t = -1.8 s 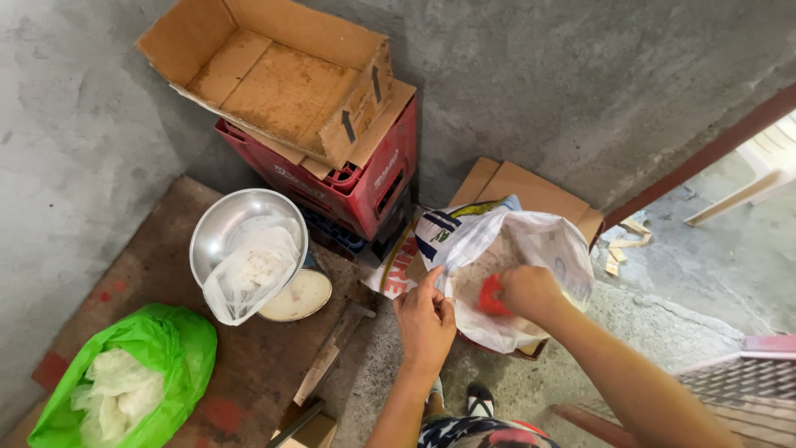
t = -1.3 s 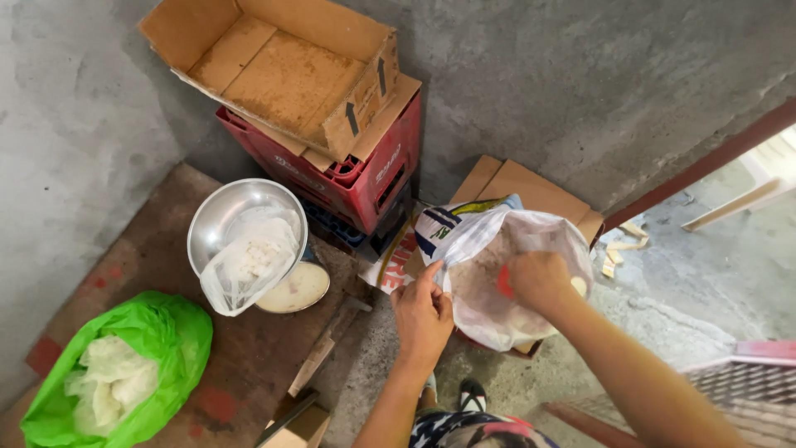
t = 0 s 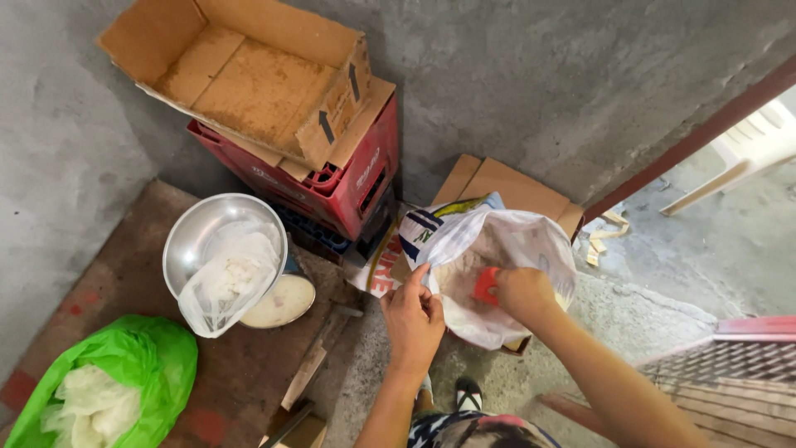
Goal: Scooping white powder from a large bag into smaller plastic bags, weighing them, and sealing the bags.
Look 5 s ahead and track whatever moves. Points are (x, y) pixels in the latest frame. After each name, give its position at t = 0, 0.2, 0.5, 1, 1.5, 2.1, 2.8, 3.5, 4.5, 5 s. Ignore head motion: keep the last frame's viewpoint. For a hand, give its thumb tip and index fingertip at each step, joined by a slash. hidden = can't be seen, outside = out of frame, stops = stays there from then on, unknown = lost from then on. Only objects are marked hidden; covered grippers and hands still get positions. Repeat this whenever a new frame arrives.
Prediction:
red plastic scoop: (486, 285) (491, 281) (487, 281) (492, 292) (480, 288) (520, 304) (336, 316) (243, 304) (545, 280) (520, 319)
small clear plastic bag of white powder: (231, 277) (231, 277) (231, 277) (231, 277) (231, 277) (231, 277) (256, 281) (220, 310) (237, 284) (237, 284)
left hand: (436, 296)/(426, 264) (435, 297)/(425, 266) (435, 297)/(426, 265) (436, 297)/(425, 265) (437, 297)/(426, 266) (437, 315)/(422, 286) (250, 327)/(229, 312) (207, 340)/(188, 317) (426, 343)/(408, 313) (486, 334)/(480, 323)
right hand: (494, 292)/(508, 288) (490, 286)/(507, 280) (491, 287)/(506, 282) (500, 294)/(512, 287) (489, 296)/(505, 292) (551, 321)/(560, 308) (363, 324)/(377, 302) (255, 304)/(272, 293) (584, 281)/(575, 290) (539, 302)/(541, 307)

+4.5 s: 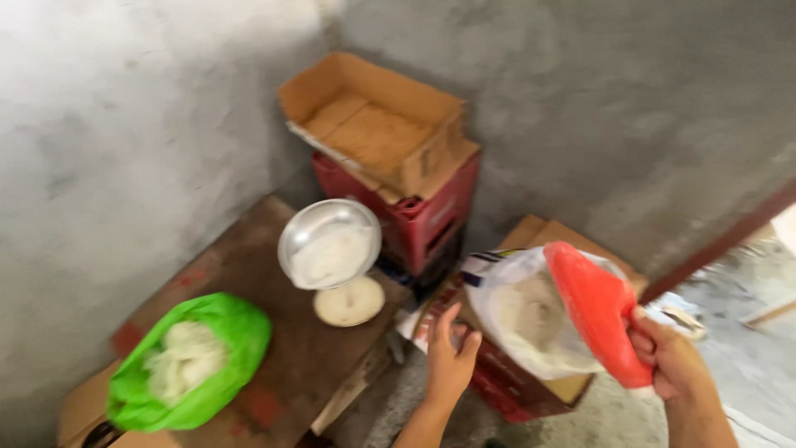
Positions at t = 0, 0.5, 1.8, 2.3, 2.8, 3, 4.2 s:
red plastic scoop: (597, 309) (568, 351) (562, 327) (547, 309) (551, 327) (537, 318) (466, 259)
left hand: (477, 336)/(464, 307) (533, 356)/(527, 350) (514, 353)/(487, 323) (521, 358)/(488, 326) (519, 356)/(488, 321) (523, 352)/(492, 319) (315, 279)/(293, 261)
right hand: (637, 313)/(627, 321) (589, 336)/(591, 344) (562, 333)/(580, 330) (554, 320)/(567, 317) (555, 331)/(570, 326) (546, 326)/(558, 325) (497, 263)/(506, 253)

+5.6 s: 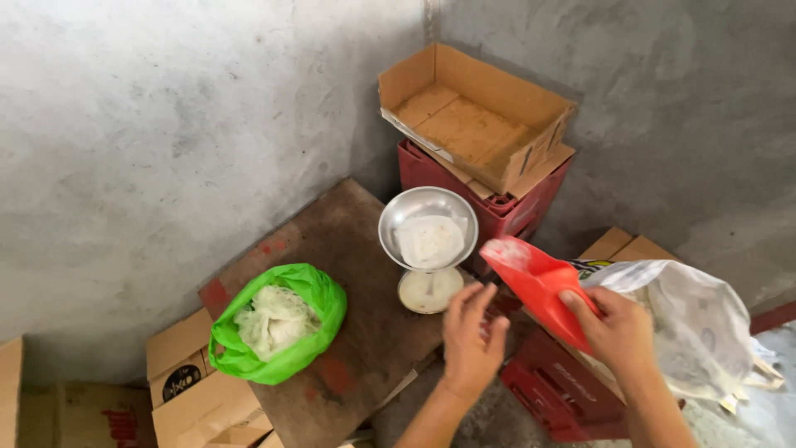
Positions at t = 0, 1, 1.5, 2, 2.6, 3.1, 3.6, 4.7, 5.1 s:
red plastic scoop: (540, 284) (688, 365) (641, 332) stops
small clear plastic bag of white powder: (429, 239) (429, 239) (429, 239) (438, 245) (428, 186) (447, 196) (459, 197) (456, 198) (457, 210)
left hand: (502, 317)/(489, 286) (675, 410)/(652, 364) (522, 343)/(497, 314) (416, 280)/(429, 259) (387, 163)/(385, 159) (401, 161)/(399, 157) (460, 165)/(451, 137) (481, 225)/(445, 193) (469, 206)/(461, 199)
right hand: (567, 296)/(577, 295) (740, 387)/(749, 392) (646, 295)/(650, 284) (461, 240)/(472, 233) (465, 133)/(473, 131) (503, 134)/(503, 147) (455, 174)/(453, 165) (432, 173)/(428, 173) (434, 164)/(433, 164)

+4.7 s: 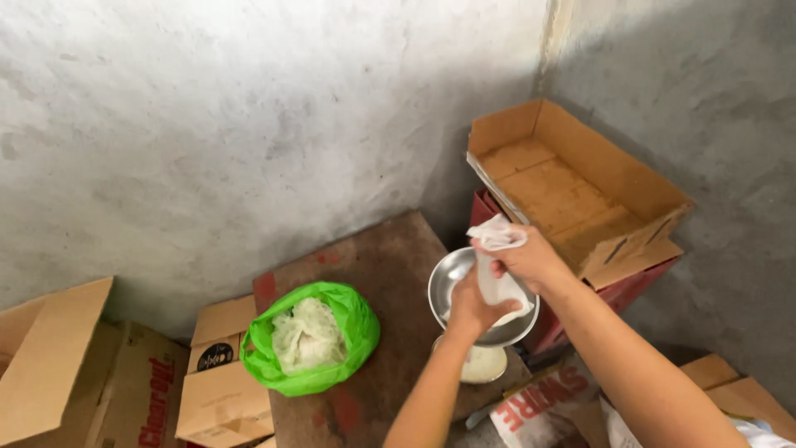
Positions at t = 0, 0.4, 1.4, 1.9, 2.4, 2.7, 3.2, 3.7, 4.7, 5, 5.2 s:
small clear plastic bag of white powder: (500, 276) (499, 288) (504, 305) (504, 304) (506, 306) (503, 300) (497, 307) (549, 295) (489, 295) stops
left hand: (520, 313)/(492, 264) (514, 286)/(508, 275) (514, 281)/(505, 283) (507, 291)/(504, 274) (510, 284)/(508, 281) (502, 290)/(504, 283) (499, 288)/(496, 283) (505, 278)/(521, 268) (477, 275)/(480, 271) (485, 282)/(481, 281) (490, 289)/(485, 286)
right hand: (480, 244)/(477, 241) (486, 235)/(485, 233) (534, 288)/(534, 278) (505, 277)/(512, 270) (530, 289)/(526, 284) (512, 297)/(511, 270) (547, 317)/(543, 322) (490, 283)/(478, 285) (481, 290)/(485, 278) (492, 287)/(496, 281) (496, 288)/(500, 280)

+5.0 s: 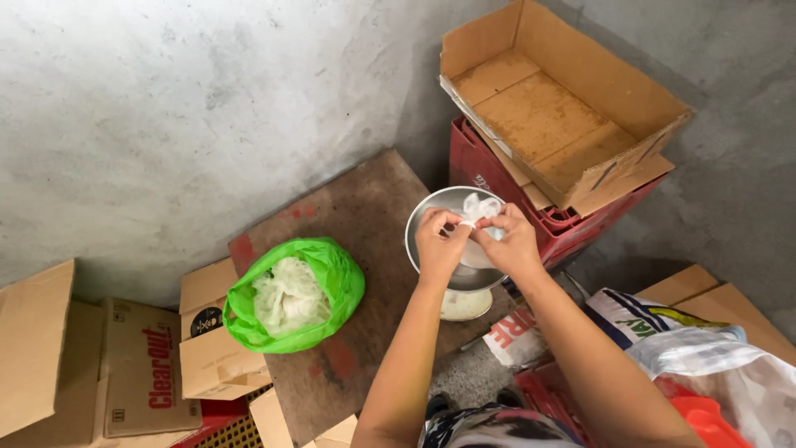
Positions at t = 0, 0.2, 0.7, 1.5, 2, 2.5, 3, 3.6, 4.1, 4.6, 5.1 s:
small clear plastic bag of white powder: (476, 239) (477, 243) (473, 241) (475, 241) (476, 248) (439, 262) outside outside outside outside outside
left hand: (466, 225)/(462, 225) (472, 233)/(466, 230) (466, 222)/(465, 222) (462, 236)/(461, 235) (461, 263)/(463, 242) (426, 272)/(419, 267) outside outside outside outside outside
right hand: (474, 230)/(478, 223) (478, 231)/(481, 222) (474, 232)/(479, 227) (477, 220)/(479, 221) (500, 262)/(501, 235) (462, 238)/(458, 229) (258, 431)/(252, 424) outside outside outside outside/(35, 447)

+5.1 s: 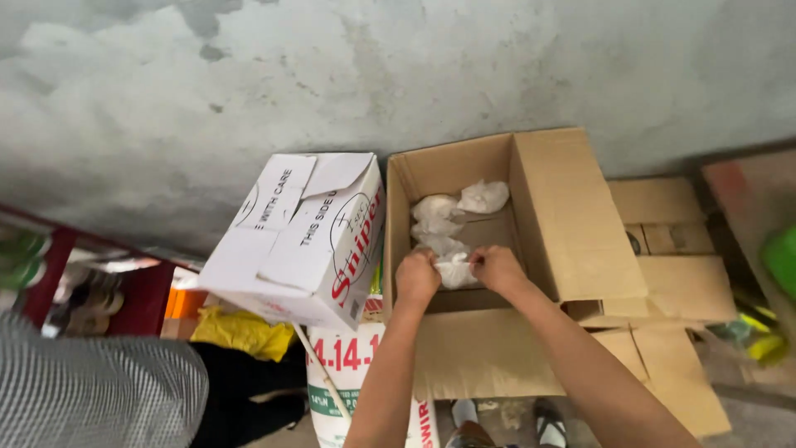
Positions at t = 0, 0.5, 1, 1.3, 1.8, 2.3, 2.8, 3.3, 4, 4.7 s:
small clear plastic bag of white powder: (454, 269) (451, 293) (451, 293) (451, 293) hidden hidden hidden hidden hidden hidden
left hand: (432, 265)/(432, 265) (445, 265)/(446, 261) (611, 331)/(610, 321) outside outside outside outside outside outside outside
right hand: (472, 266)/(473, 262) (474, 273)/(475, 265) (612, 346)/(617, 333) outside outside outside outside outside outside outside

